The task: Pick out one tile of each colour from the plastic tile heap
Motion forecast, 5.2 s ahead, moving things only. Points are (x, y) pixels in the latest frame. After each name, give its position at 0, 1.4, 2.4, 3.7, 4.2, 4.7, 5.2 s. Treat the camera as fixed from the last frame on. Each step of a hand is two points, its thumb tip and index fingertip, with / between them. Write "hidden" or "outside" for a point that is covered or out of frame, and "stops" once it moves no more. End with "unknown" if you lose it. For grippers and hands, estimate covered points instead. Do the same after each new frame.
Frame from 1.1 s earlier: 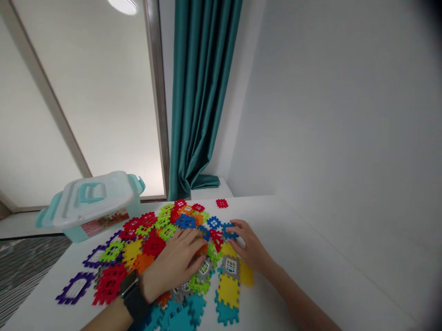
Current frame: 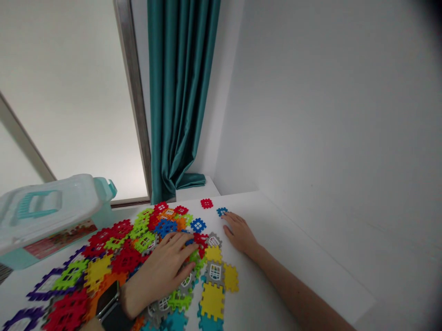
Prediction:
blue window tile: (222, 211) (216, 203) stops
red window tile: (126, 258) (126, 258) (126, 258) (128, 263) (128, 258) (132, 268) (138, 268)
left hand: (191, 263)/(200, 251) (176, 253)/(184, 243) (107, 273)/(114, 261) (126, 277)/(125, 263) (123, 270)/(123, 269) (121, 270)/(125, 266) (119, 288)/(131, 272)
right hand: (226, 227)/(221, 219) (213, 226)/(206, 217) (178, 261)/(166, 251) (174, 267)/(160, 261) (173, 268)/(159, 261) (173, 269)/(158, 263) (173, 271)/(159, 266)

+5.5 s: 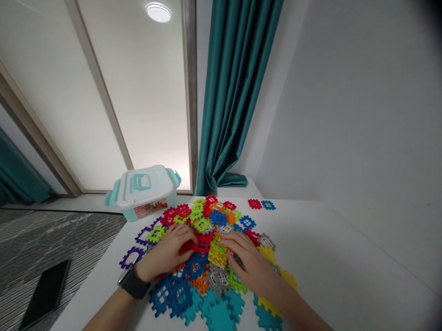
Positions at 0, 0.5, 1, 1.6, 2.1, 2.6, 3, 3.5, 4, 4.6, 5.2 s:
red window tile: (201, 243) (198, 244) (209, 248) (221, 249) (215, 248) (218, 243) (212, 249) (218, 243) (212, 241) (215, 249) (216, 248)
left hand: (190, 250)/(196, 248) (194, 255)/(199, 245) (203, 260)/(207, 240) (213, 266)/(215, 239) (210, 259)/(209, 238) (207, 248)/(206, 247) (200, 243)/(203, 243) (208, 253)/(206, 247) (199, 242)/(203, 241) (207, 259)/(209, 241) (214, 264)/(210, 241)
right hand: (231, 256)/(218, 247) (230, 258)/(215, 250) (228, 256)/(216, 250) (227, 248)/(222, 238) (225, 259)/(217, 241) (226, 257)/(220, 244) (225, 262)/(215, 245) (225, 256)/(219, 244) (223, 260)/(214, 248) stops

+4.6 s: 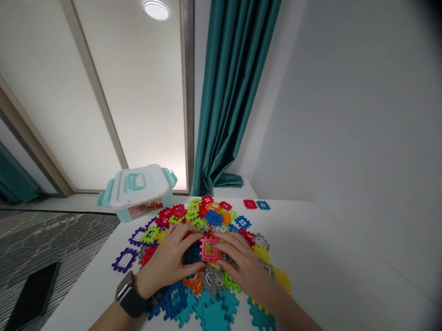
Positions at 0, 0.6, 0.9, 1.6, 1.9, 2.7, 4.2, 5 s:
red window tile: (210, 249) (212, 249) (215, 249) (232, 251) (229, 249) (221, 248) (253, 204) (252, 203)
left hand: (202, 260)/(204, 241) (209, 265)/(205, 241) (213, 265)/(209, 241) (221, 255)/(220, 257) (219, 247)/(213, 260) (218, 265)/(210, 244) (229, 243)/(237, 236) (229, 242)/(237, 234)
right hand: (218, 260)/(210, 250) (216, 260)/(212, 250) (218, 259)/(214, 249) (236, 252)/(229, 251) (234, 242)/(226, 244) (230, 265)/(223, 252) (254, 210)/(254, 206) (252, 208)/(251, 206)

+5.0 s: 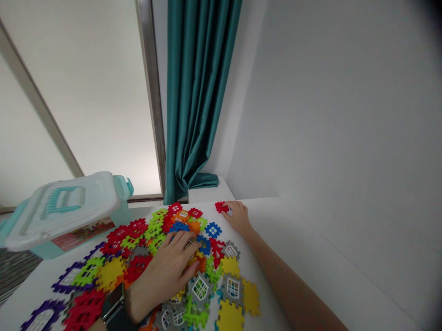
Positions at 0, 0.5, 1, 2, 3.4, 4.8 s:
red window tile: (222, 207) (222, 207) (221, 207) (215, 212) stops
solid orange tile: hidden hidden hidden hidden (116, 273) (162, 279)
left hand: (193, 261)/(203, 249) (193, 261)/(204, 250) (193, 262)/(203, 250) (137, 266)/(148, 255) (108, 283)/(114, 268) (154, 297)/(153, 268)
right hand: (223, 212)/(222, 209) (223, 212)/(222, 209) (225, 214)/(222, 209) (186, 265)/(174, 262) (183, 286)/(167, 285) (175, 291)/(167, 265)

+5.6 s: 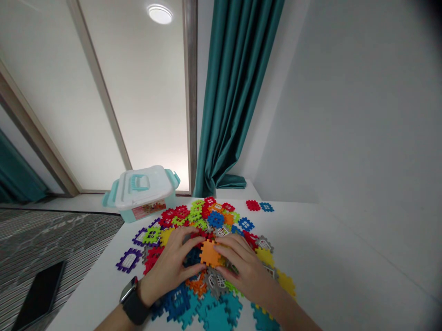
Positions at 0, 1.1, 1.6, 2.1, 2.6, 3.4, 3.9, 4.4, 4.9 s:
left hand: (203, 263)/(204, 242) (195, 249)/(200, 247) (202, 264)/(201, 244) (203, 266)/(202, 243) (206, 269)/(203, 247) (204, 253)/(205, 258) (206, 272)/(206, 257) (203, 263)/(201, 245) (216, 265)/(209, 250)
right hand: (220, 265)/(212, 250) (218, 266)/(210, 256) (221, 262)/(212, 255) (223, 261)/(214, 258) (222, 262)/(212, 257) (225, 252)/(221, 256) (227, 271)/(211, 271) (217, 267)/(214, 249) (222, 264)/(218, 253)

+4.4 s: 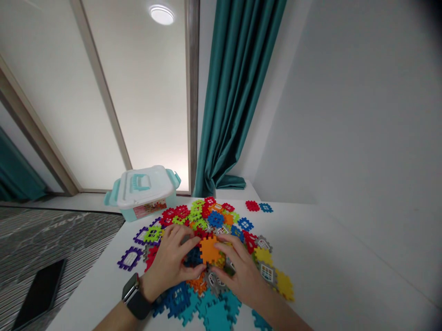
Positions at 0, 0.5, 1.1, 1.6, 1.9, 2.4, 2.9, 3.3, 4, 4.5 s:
solid orange tile: (210, 250) (218, 252) (264, 246) (282, 244) (282, 240) (282, 216) (278, 207) (278, 207) (284, 218) (258, 220)
left hand: (203, 261)/(201, 244) (216, 264)/(209, 249) (244, 257)/(250, 248) (260, 263)/(269, 248) (257, 262)/(265, 248) (255, 260)/(263, 246) (252, 257)/(262, 245) (251, 256)/(261, 245) (252, 255)/(260, 242) (255, 252)/(253, 239)
right hand: (217, 265)/(214, 248) (222, 263)/(218, 252) (268, 255)/(264, 246) (288, 253)/(281, 245) (288, 261)/(278, 249) (286, 231)/(281, 220) (282, 221)/(276, 211) (282, 221)/(276, 210) (286, 233)/(279, 223) (269, 235)/(254, 224)

